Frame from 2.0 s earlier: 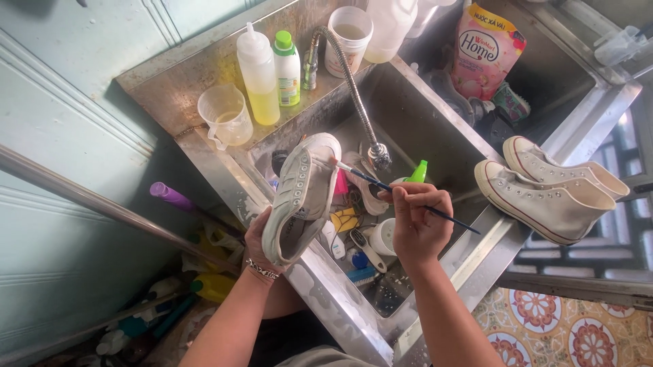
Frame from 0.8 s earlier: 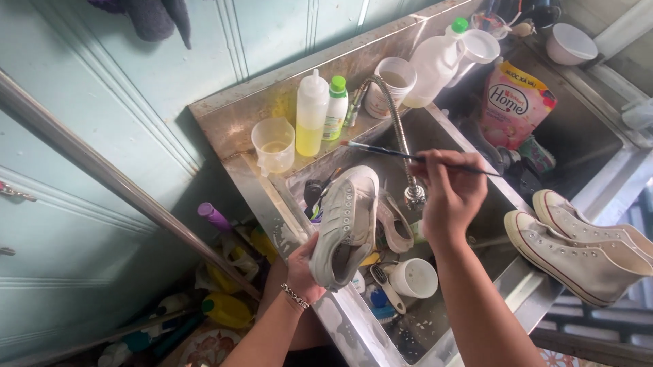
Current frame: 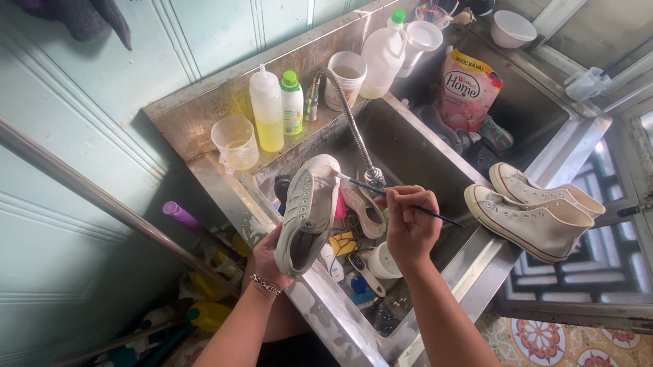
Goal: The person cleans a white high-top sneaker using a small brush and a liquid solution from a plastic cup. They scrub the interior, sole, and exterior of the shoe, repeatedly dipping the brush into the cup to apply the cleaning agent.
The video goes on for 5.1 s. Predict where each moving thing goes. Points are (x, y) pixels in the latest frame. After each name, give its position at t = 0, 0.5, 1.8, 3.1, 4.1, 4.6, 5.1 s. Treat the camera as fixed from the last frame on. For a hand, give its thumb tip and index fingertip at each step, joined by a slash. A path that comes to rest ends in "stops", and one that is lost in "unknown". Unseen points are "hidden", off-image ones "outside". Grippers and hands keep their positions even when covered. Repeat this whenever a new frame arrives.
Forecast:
thin blue paintbrush: (398, 199) (397, 205) (386, 228) (429, 233) (458, 297) (455, 278) (296, 128)
left hand: (273, 230)/(290, 223) (272, 229)/(287, 223) (273, 228)/(286, 222) (284, 224)/(305, 217) (294, 225)/(314, 228) (271, 217)/(308, 213) (291, 222)/(307, 218)
right hand: (391, 193)/(395, 203) (384, 198)/(388, 208) (376, 216)/(374, 231) (425, 230)/(435, 238) (459, 300)/(455, 296) (453, 279)/(461, 283) (290, 129)/(294, 131)

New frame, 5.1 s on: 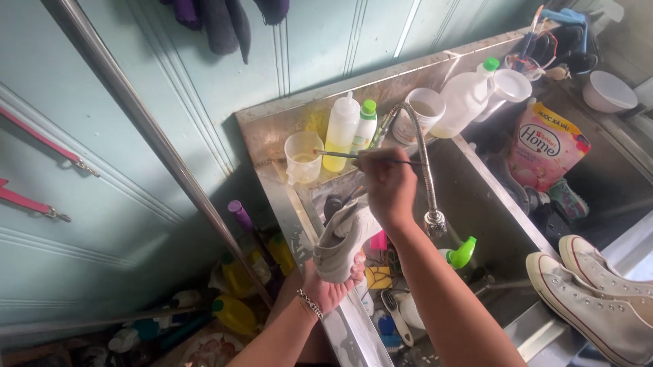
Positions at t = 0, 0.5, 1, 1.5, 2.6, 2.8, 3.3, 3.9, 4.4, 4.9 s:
white low-top sneaker: (345, 240) (347, 239) (351, 233) (351, 231) (350, 230) (349, 231) (348, 231) (350, 231) (358, 236) (361, 249)
thin blue paintbrush: (369, 158) (346, 140) (437, 233) (435, 235) (428, 257) (439, 257) (427, 268) (421, 278) (412, 224) (336, 124)
left hand: (339, 246)/(355, 246) (338, 239)/(359, 238) (337, 245)/(351, 241) (336, 240)/(348, 234) (331, 234)/(347, 233) (330, 234)/(351, 235) (330, 240)/(350, 236) (333, 242)/(355, 237) (339, 235)/(365, 240) (345, 242)/(370, 245)
right hand: (363, 158)/(367, 160) (336, 140)/(339, 141) (447, 229)/(458, 236) (440, 229)/(452, 239) (439, 254)/(449, 264) (450, 254)/(458, 264) (440, 266)/(447, 277) (429, 275)/(438, 286) (415, 219)/(426, 230) (320, 123)/(328, 126)

